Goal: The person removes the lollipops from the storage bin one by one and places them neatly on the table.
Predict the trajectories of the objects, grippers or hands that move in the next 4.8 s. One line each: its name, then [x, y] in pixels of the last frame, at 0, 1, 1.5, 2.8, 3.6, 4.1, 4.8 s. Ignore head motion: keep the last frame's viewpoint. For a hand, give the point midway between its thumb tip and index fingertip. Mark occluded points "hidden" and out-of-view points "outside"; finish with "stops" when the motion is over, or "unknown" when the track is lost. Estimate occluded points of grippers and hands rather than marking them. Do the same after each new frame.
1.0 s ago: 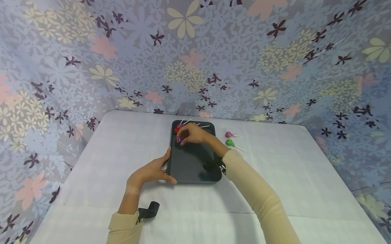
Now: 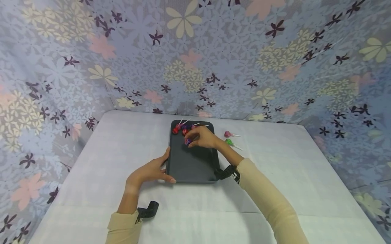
purple lollipop with pink label: [187, 142] [208, 146] [218, 149] [231, 161] stops
right hand: [192, 143] [211, 148] [221, 150] [233, 162] [233, 163] [233, 160] [220, 141]

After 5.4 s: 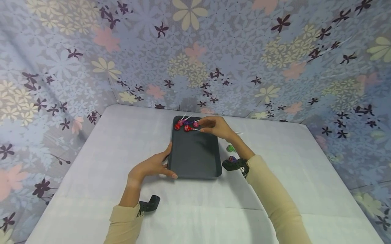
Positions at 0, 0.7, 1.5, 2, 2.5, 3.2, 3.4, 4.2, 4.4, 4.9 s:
red lollipop: [188, 128] [188, 128] [188, 128] [187, 129] [188, 131] [188, 132] [188, 132] [191, 128] [192, 127] [199, 128]
right hand: [205, 127] [195, 123] [192, 123] [191, 128] [191, 132] [191, 132] [191, 132] [195, 128] [196, 127] [202, 127]

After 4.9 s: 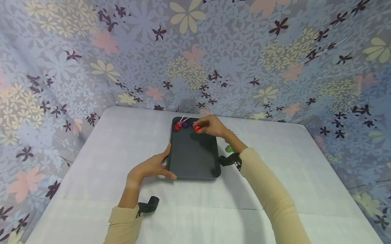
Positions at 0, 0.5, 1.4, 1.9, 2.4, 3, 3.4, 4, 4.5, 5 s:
red lollipop: [198, 129] [207, 127] [224, 127] [236, 130] [243, 133] [247, 136] stops
right hand: [201, 128] [209, 127] [228, 127] [240, 130] [248, 134] [251, 136] [250, 136] [250, 136] [247, 132] [240, 127]

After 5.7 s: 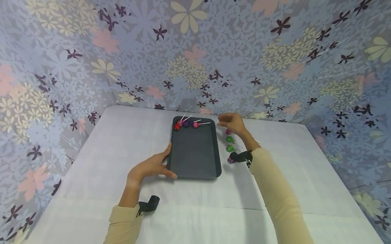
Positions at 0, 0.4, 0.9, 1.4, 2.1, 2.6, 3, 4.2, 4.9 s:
pink lollipop: [195, 125] [195, 125] [195, 125] [195, 125] [194, 125] [193, 128] [192, 130] stops
right hand: [223, 121] [213, 120] [206, 121] [202, 122] [200, 125] [198, 127] [197, 130] stops

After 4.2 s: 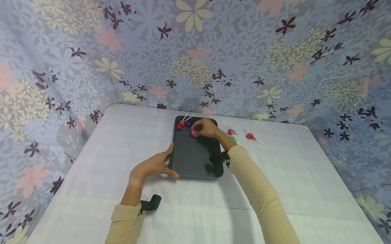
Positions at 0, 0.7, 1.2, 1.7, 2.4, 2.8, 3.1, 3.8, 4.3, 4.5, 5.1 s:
pink lollipop: [194, 133] [196, 132] [203, 134] [212, 134] [222, 135] [229, 136] [235, 137] [244, 141] [249, 144] stops
right hand: [198, 133] [200, 132] [207, 134] [216, 134] [226, 135] [233, 136] [238, 137] [246, 141] [251, 143] [253, 144] [254, 145]

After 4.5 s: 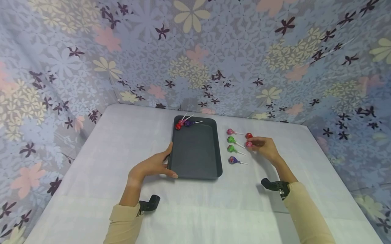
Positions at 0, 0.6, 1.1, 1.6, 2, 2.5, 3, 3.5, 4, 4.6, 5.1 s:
right hand: [252, 143] [253, 145] [253, 145] [253, 144] [253, 144] [253, 139] [245, 135] [232, 131] [218, 126] [207, 124] [199, 122]

